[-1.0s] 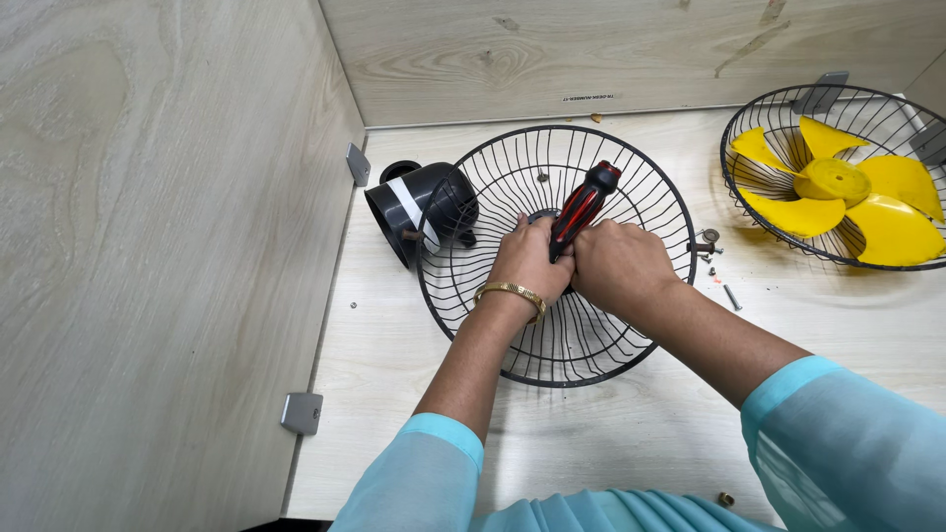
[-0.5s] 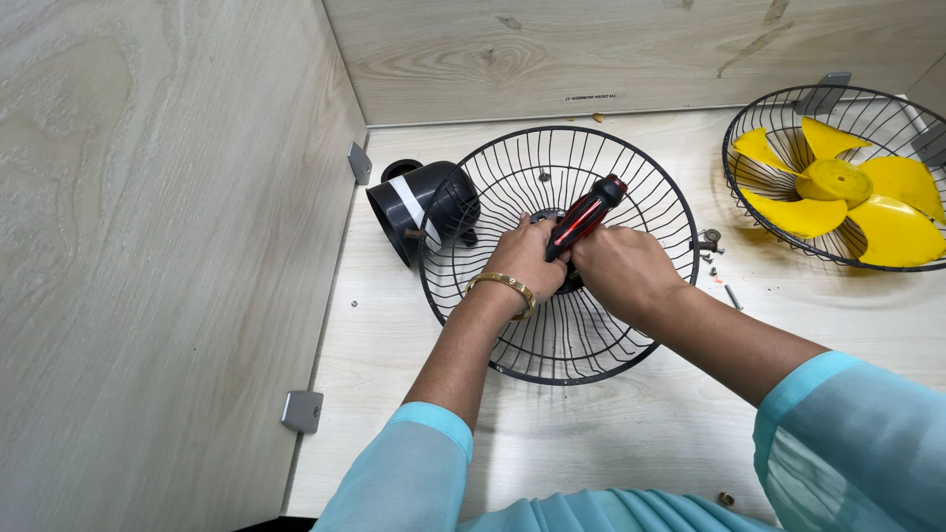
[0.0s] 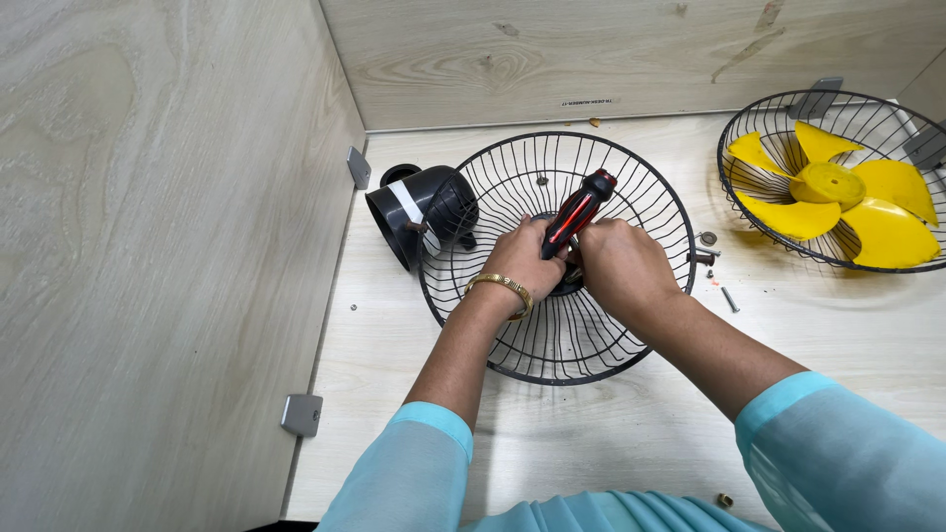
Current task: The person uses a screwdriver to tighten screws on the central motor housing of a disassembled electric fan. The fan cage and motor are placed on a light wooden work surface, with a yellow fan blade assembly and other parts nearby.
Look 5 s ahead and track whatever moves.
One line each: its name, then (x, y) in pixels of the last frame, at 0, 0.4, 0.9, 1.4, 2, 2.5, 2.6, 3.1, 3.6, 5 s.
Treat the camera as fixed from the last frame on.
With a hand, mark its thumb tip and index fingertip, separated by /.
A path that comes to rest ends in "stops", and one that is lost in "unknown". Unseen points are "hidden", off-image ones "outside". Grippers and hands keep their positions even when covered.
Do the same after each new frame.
red and black screwdriver: (568, 226) (568, 231) (565, 231) (563, 234) (570, 244) (585, 241) (586, 240) (586, 238) (578, 245) (554, 238)
left hand: (560, 265)/(563, 261) (561, 266)/(556, 230) (560, 271)/(554, 229) (557, 274)/(548, 227) (560, 289)/(567, 280) (582, 281)/(585, 276) (582, 280)/(583, 277) (585, 279)/(584, 282) (574, 293)/(579, 287) (562, 282)/(568, 271)
right hand: (596, 259)/(598, 264) (603, 258)/(576, 247) (606, 257)/(600, 255) (575, 252)/(600, 267) (608, 255)/(608, 261) (580, 273)/(602, 275) (585, 267)/(605, 272) (617, 260)/(612, 257) (597, 259)/(603, 263) (593, 248)/(607, 255)

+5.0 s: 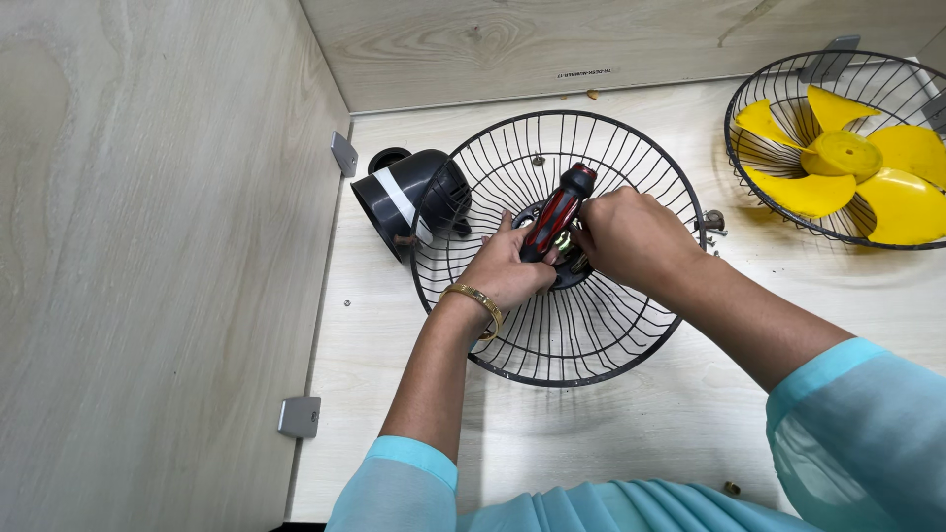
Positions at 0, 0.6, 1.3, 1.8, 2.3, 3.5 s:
red and black screwdriver: (545, 231) (545, 227) (500, 265) (521, 268) (548, 252) (644, 222)
left hand: (555, 278)/(561, 265) (554, 269)/(564, 255) (536, 291)/(540, 276) (558, 303)/(565, 284) (577, 281)/(586, 263) (678, 235)/(668, 233)
right hand: (587, 239)/(602, 246) (588, 227)/(578, 214) (582, 256)/(598, 241) (584, 258)/(598, 244) (583, 260)/(595, 235) (715, 254)/(703, 246)

